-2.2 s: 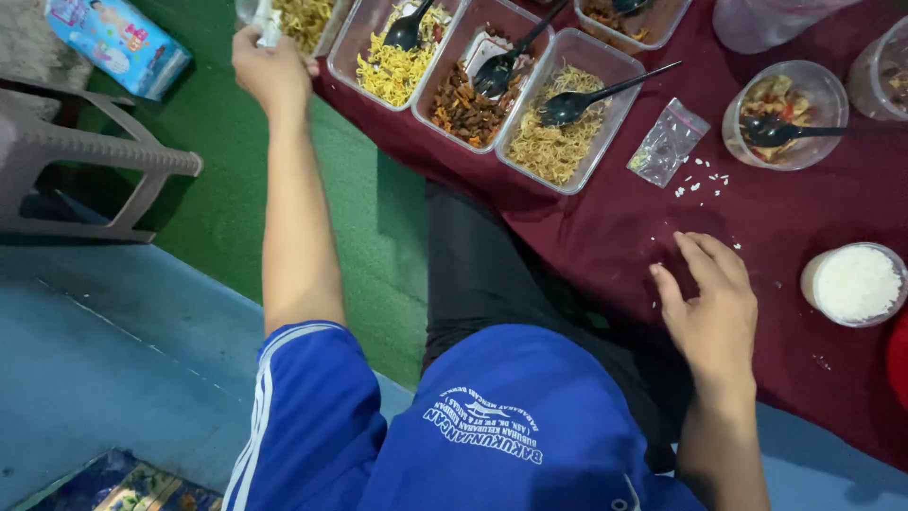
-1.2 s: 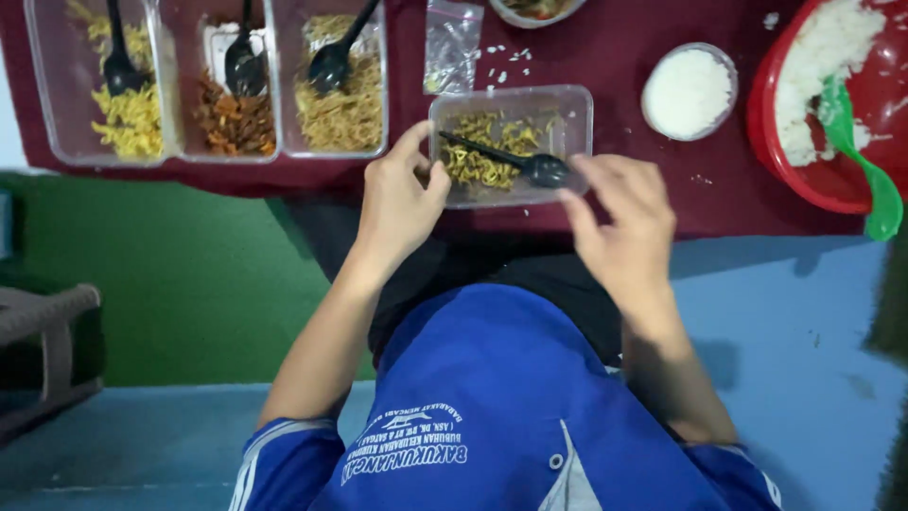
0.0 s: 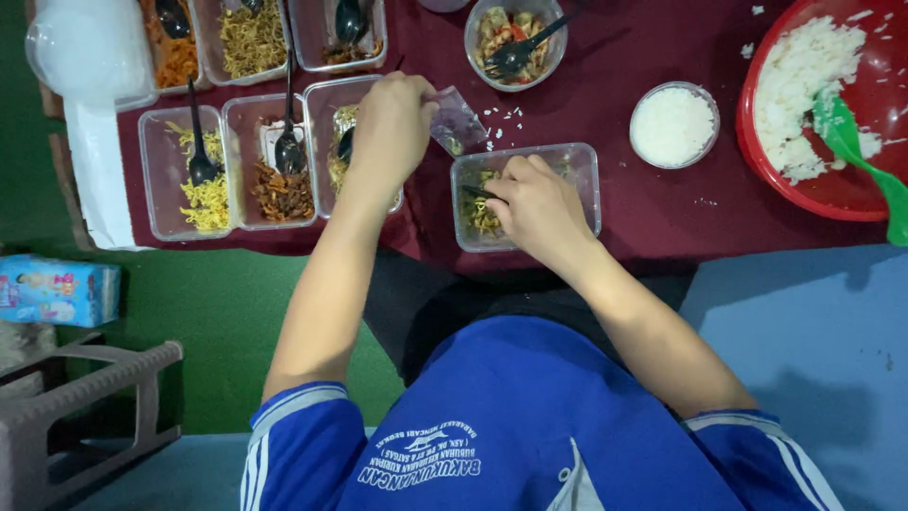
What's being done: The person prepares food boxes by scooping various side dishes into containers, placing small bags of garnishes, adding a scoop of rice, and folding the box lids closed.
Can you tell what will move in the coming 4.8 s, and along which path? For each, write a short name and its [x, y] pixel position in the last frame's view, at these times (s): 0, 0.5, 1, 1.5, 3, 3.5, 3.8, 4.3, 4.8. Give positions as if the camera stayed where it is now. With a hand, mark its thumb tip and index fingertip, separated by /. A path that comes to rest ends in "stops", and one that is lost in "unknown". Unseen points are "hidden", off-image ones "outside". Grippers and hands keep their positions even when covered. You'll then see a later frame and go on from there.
clear rectangular container of green vegetables: [525, 197] [525, 197] [521, 182] [497, 167] stops
black plastic spork: [482, 193] [585, 199] [571, 199] [556, 183] stops
small clear zip bag with pink seal: [455, 121] [429, 141] [434, 152] [426, 157] [508, 203] [488, 210] [469, 188] [494, 211] [496, 195]
left hand: [433, 107]/[433, 97] [392, 141]/[395, 141] [417, 166]/[420, 164] [431, 166]/[421, 159] [497, 240]/[511, 239] [484, 211]/[492, 203] [457, 193]/[462, 191] [483, 204]/[487, 205] [504, 218]/[507, 208]
right hand: [490, 205]/[490, 194] [606, 169]/[621, 163] [628, 183]/[640, 190] [641, 179]/[679, 179] [526, 232]/[532, 231] [493, 258]/[513, 188] [512, 223]/[525, 210] [507, 219]/[506, 217] [510, 205]/[512, 193]

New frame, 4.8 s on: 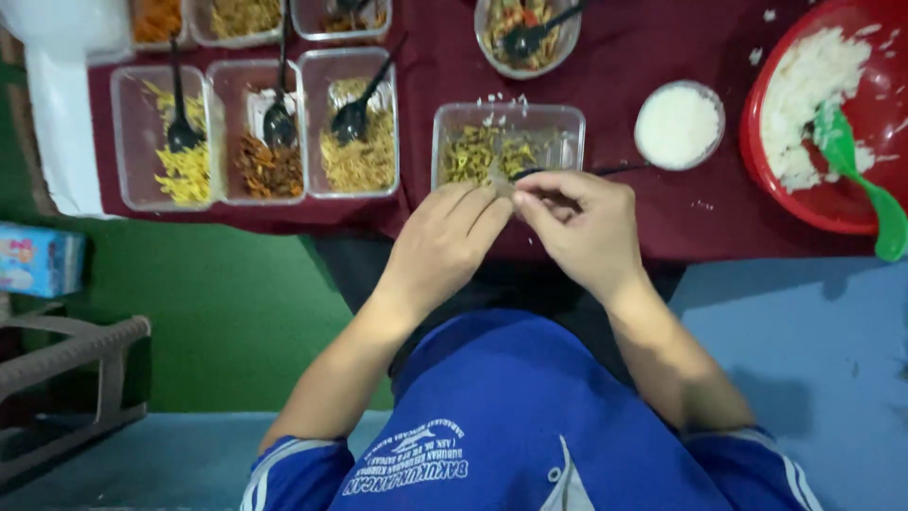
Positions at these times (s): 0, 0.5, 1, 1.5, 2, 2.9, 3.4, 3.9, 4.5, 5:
black plastic spork: [567, 172] [567, 172] [588, 146] [564, 158] [531, 167] [542, 148] [524, 130] [506, 142] [578, 131] [516, 139]
small clear zip bag with pink seal: [501, 185] [477, 182] [459, 177] [460, 179] [462, 174] [481, 157] [480, 154] [487, 165] [463, 167] [459, 170]
left hand: [509, 209]/[512, 199] [472, 187]/[470, 184] [457, 186]/[456, 177] [460, 187]/[461, 183] [459, 181]/[455, 183] [500, 181]/[482, 174] [498, 180]/[479, 175] [495, 181]/[493, 169] [450, 172]/[459, 167] [453, 181]/[454, 174]
right hand: [515, 196]/[518, 183] [586, 209]/[597, 207] [653, 150]/[636, 145] [620, 142]/[604, 141] [592, 156]/[580, 148] [604, 134]/[592, 131] [546, 101]/[538, 106] [517, 130]/[503, 126] [633, 109]/[619, 110] [558, 142]/[549, 127]

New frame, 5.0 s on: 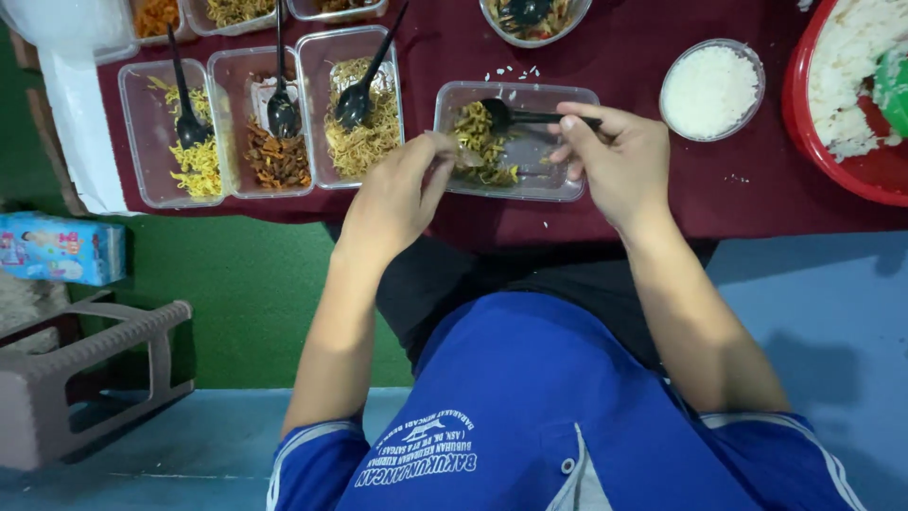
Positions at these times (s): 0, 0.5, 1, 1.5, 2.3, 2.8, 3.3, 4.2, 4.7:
black plastic spork: [522, 116] [545, 111] [537, 121] [523, 146] [504, 138] [523, 134] [511, 137] [576, 145] [551, 157]
small clear zip bag with pink seal: [461, 155] [458, 151] [478, 138] [487, 147] [490, 150] [499, 147] [506, 157] [446, 149] [449, 143]
left hand: [456, 166]/[456, 159] [469, 155]/[458, 149] [473, 145]/[468, 141] [476, 159]/[473, 160] [493, 155]/[488, 154] [510, 161]/[499, 159] [501, 172]/[518, 154] [454, 141]/[450, 142] [457, 148]/[454, 147]
right hand: [569, 117]/[558, 101] [618, 108]/[604, 99] [614, 134]/[606, 118] [571, 145]/[562, 141] [510, 125]/[500, 112] [510, 138]/[501, 126] [512, 124]/[502, 119] [621, 112]/[608, 115] [623, 134]/[609, 128]

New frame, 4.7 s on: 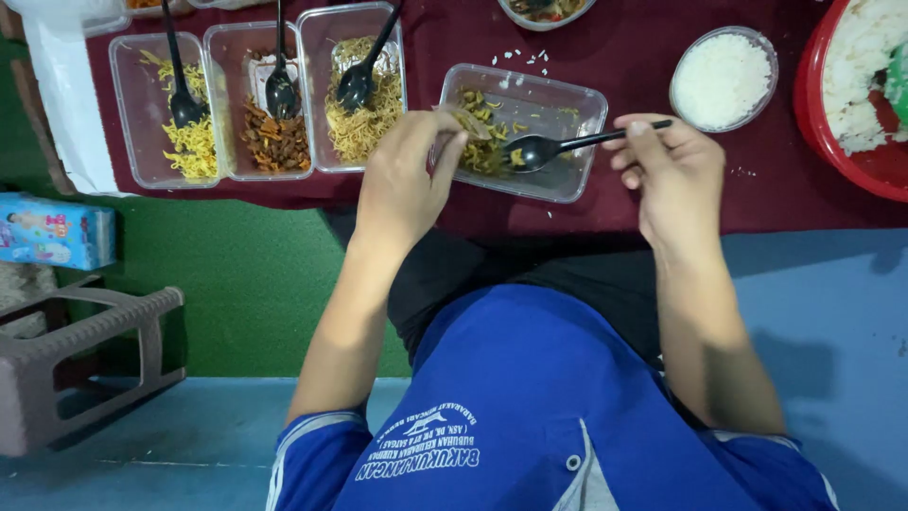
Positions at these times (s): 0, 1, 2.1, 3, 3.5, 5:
clear rectangular container of green vegetables: [521, 132] [521, 132] [521, 132] [521, 132] [521, 132] [170, 103]
black plastic spork: [559, 146] [556, 138] [556, 150] [556, 150] [556, 150] [208, 64]
small clear zip bag with pink seal: [457, 128] [496, 139] [564, 178] [534, 197] [536, 205] [635, 173]
left hand: [464, 133]/[462, 132] [499, 146]/[481, 149] [554, 191]/[556, 185] [515, 210]/[514, 205] [522, 213]/[526, 211] [139, 174]/[133, 163]
right hand: [633, 124]/[619, 117] [619, 161]/[616, 145] [556, 192]/[568, 143] [537, 202]/[539, 193] [530, 207]/[535, 205] [653, 164]/[662, 156]

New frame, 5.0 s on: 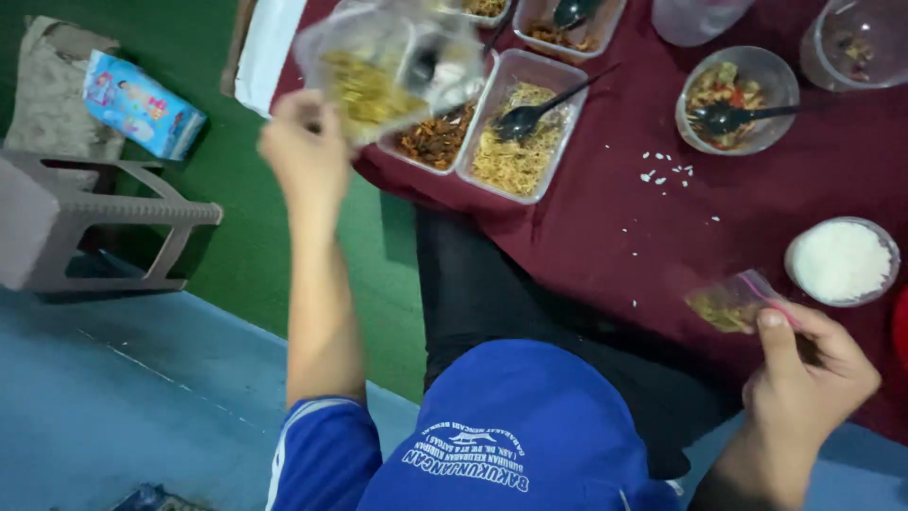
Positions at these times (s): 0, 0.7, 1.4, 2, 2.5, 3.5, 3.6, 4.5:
clear rectangular container of green vegetables: [390, 71] [283, 59] [288, 53] stops
black plastic spork: [426, 54] [305, 33] stops
small clear zip bag with pink seal: [733, 302] [590, 236] [760, 241] stops
left hand: [326, 111]/[327, 101] [278, 107]/[269, 111] [606, 224]/[613, 201] [660, 191]/[694, 181] [684, 221]/[687, 223] [674, 162]/[686, 151] [696, 89]/[702, 85] [735, 62]/[723, 78]
right hand: [770, 304]/[781, 300] [634, 231]/[619, 226] [796, 244]/[871, 232] [711, 310]/[730, 290] [703, 251]/[690, 228] outside outside [720, 254]/[829, 195]

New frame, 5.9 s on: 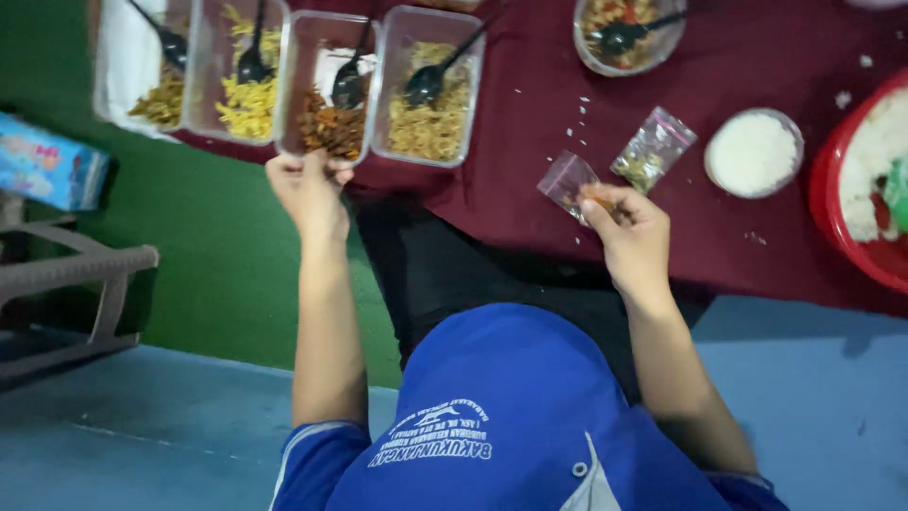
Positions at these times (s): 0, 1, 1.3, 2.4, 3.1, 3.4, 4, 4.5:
small empty clear zip bag: [572, 185] [706, 215] [660, 213] [590, 232] [592, 224] [572, 216] [574, 225] [578, 232]
clear rectangular container of brown fried food: [329, 85] [569, 187] [584, 174] stops
left hand: [322, 152]/[299, 160] [506, 179]/[500, 161] [537, 164]/[526, 138] [569, 216]/[567, 218] [558, 218]/[551, 221] [567, 223]/[568, 224] [576, 234]/[571, 233] [557, 250]/[570, 243]
right hand: [585, 202]/[592, 189] [717, 239]/[728, 228] [678, 236]/[683, 224] [612, 241]/[621, 241] [622, 219]/[646, 244] [575, 230]/[573, 208] [581, 219]/[579, 211] [590, 237]/[587, 228]

